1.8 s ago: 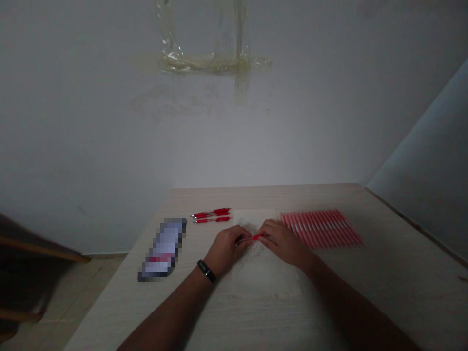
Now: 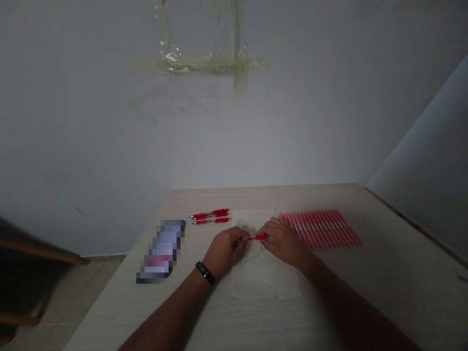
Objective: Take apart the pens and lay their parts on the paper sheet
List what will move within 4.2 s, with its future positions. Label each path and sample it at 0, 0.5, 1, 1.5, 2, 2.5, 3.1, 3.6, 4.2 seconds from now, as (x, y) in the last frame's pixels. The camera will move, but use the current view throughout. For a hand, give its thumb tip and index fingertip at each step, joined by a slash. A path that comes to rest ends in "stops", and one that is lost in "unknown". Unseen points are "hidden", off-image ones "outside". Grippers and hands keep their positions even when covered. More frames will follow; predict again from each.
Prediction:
clear pen barrel with red grip: (263, 237) (272, 224) (260, 234) stops
pen upper barrel with red clip: (239, 242) (234, 234) (233, 234) (233, 234) (240, 241) (241, 241) (235, 236) (235, 237) (241, 236)
thin red ink refill: (252, 239) (250, 226) (247, 224) (248, 225) (254, 238) (257, 238) stops
left hand: (247, 241)/(251, 242) (239, 234)/(242, 233) (239, 231)/(240, 232) (239, 233)/(241, 233) (247, 242)/(250, 242) (249, 243)/(252, 239) (240, 238)/(244, 232) (245, 237)/(249, 232) (245, 240)/(249, 235)
right hand: (261, 241)/(259, 240) (271, 226)/(269, 224) (257, 239)/(258, 236) (258, 239)/(260, 235) (264, 236)/(262, 233) (264, 237)/(264, 237) stops

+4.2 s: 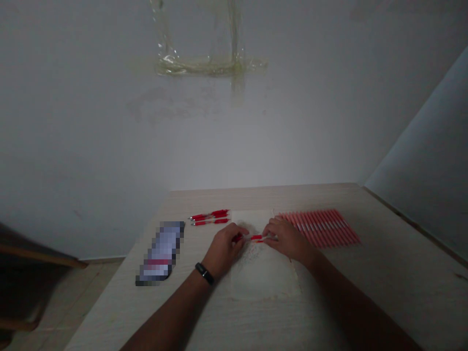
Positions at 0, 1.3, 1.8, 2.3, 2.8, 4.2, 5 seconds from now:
pen upper barrel with red clip: (240, 237) (245, 240) (243, 240) (243, 240) (244, 240) (264, 243) (261, 247)
small red pen plunger: hidden hidden (255, 238) (256, 236) (258, 240) (273, 223) (265, 237)
left hand: (244, 240)/(248, 235) (247, 249)/(255, 236) (246, 246)/(250, 242) (248, 244)/(250, 241) (245, 246)/(253, 240) (264, 249)/(267, 246) (259, 243)/(259, 242)
right hand: (265, 240)/(265, 239) (255, 249)/(255, 247) (258, 244)/(257, 241) (257, 242)/(258, 239) (257, 246)/(257, 243) (274, 226)/(272, 226) (267, 240)/(265, 241)

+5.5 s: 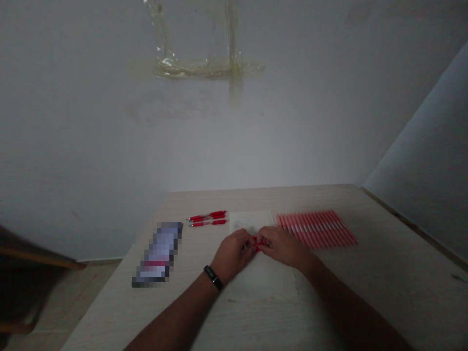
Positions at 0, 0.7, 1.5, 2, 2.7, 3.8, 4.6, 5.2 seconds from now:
small red pen plunger: (266, 243) (270, 250) stops
left hand: (254, 247)/(253, 250) (257, 256)/(257, 257) (257, 257)/(257, 256) (242, 233)/(242, 236) (228, 219)/(225, 230) (239, 250)/(246, 231) (247, 247)/(249, 243) (253, 253)/(252, 256)
right hand: (262, 247)/(260, 247) (277, 251)/(274, 251) (276, 256)/(273, 255) (277, 229)/(279, 233) (288, 216)/(297, 223) (284, 218)/(293, 226) (283, 219)/(291, 227) (276, 244)/(277, 243)

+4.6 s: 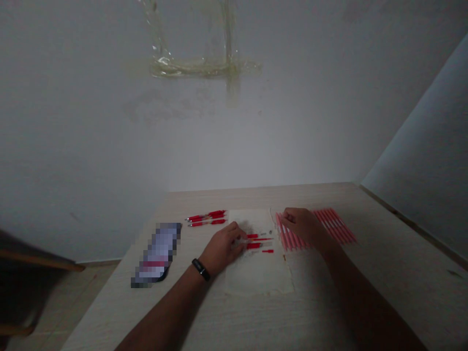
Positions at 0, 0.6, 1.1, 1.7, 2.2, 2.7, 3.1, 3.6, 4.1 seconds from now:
pen upper barrel with red clip: (256, 246) (257, 246) (257, 244) (247, 246) (248, 246) (249, 245) (256, 246) (257, 248) (247, 238)
small red pen plunger: (268, 252) (268, 252) (268, 251) (261, 245) (259, 246) hidden hidden hidden hidden
left hand: (246, 246)/(248, 242) (252, 252)/(251, 255) (250, 253)/(253, 256) (251, 250)/(252, 251) (252, 250)/(252, 250) (253, 248)/(252, 248) (250, 247)/(253, 243) (247, 251)/(258, 246) (244, 243)/(246, 241)
right hand: (282, 218)/(290, 225) (275, 242)/(276, 242) (273, 253)/(271, 252) (271, 248)/(269, 248) (266, 250)/(266, 249) (258, 248)/(259, 247) (266, 237)/(267, 237) (269, 236)/(269, 236) (270, 230)/(271, 230)

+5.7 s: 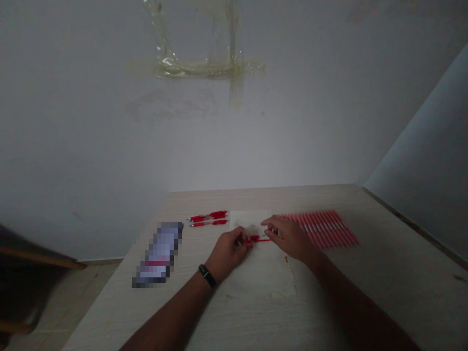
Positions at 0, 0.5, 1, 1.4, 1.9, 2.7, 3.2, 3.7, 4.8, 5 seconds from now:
clear pen barrel with red grip: (257, 237) (257, 237) (256, 238) (261, 229) (265, 225) (265, 230) stops
left hand: (250, 246)/(251, 245) (247, 244)/(249, 242) (244, 241)/(247, 240) (242, 242)/(246, 240) (240, 243)/(245, 240) (242, 239)/(247, 237) (241, 239)/(247, 237) (242, 240)/(247, 238) (244, 241)/(247, 238) (249, 242)/(251, 236)
right hand: (267, 232)/(262, 226) (268, 231)/(268, 235) (261, 238)/(259, 235) (264, 231)/(262, 231) (270, 228)/(269, 228) (266, 232)/(267, 228) (265, 233)/(270, 236) (264, 237)/(268, 234) (264, 233)/(272, 240) (263, 233)/(269, 239)

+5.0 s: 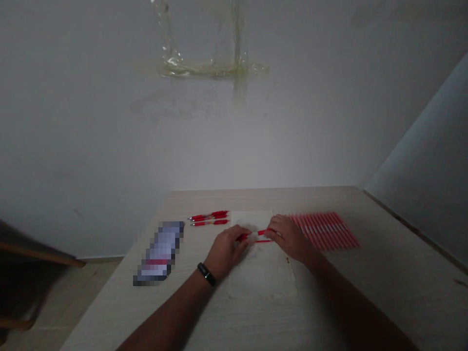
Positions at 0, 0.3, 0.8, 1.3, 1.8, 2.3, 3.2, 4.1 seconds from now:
clear pen barrel with red grip: (264, 232) (261, 236) (254, 235) (251, 232) (249, 226) (249, 228) (257, 236) (255, 235)
thin red ink refill: (263, 241) (263, 241) (262, 242) (268, 227) (268, 223) (268, 223) hidden hidden
left hand: (250, 242)/(252, 237) (251, 243)/(253, 242) (247, 243)/(246, 244) (243, 240)/(245, 239) (242, 236)/(242, 237) (241, 236)/(243, 236) (250, 239)/(253, 238) (246, 240)/(249, 238)
right hand: (264, 234)/(270, 240) (261, 242)/(262, 239) (266, 244)/(267, 242) (271, 228)/(269, 227) (271, 225)/(267, 225) (272, 224)/(268, 225) (266, 234)/(266, 236) (268, 231)/(269, 233)

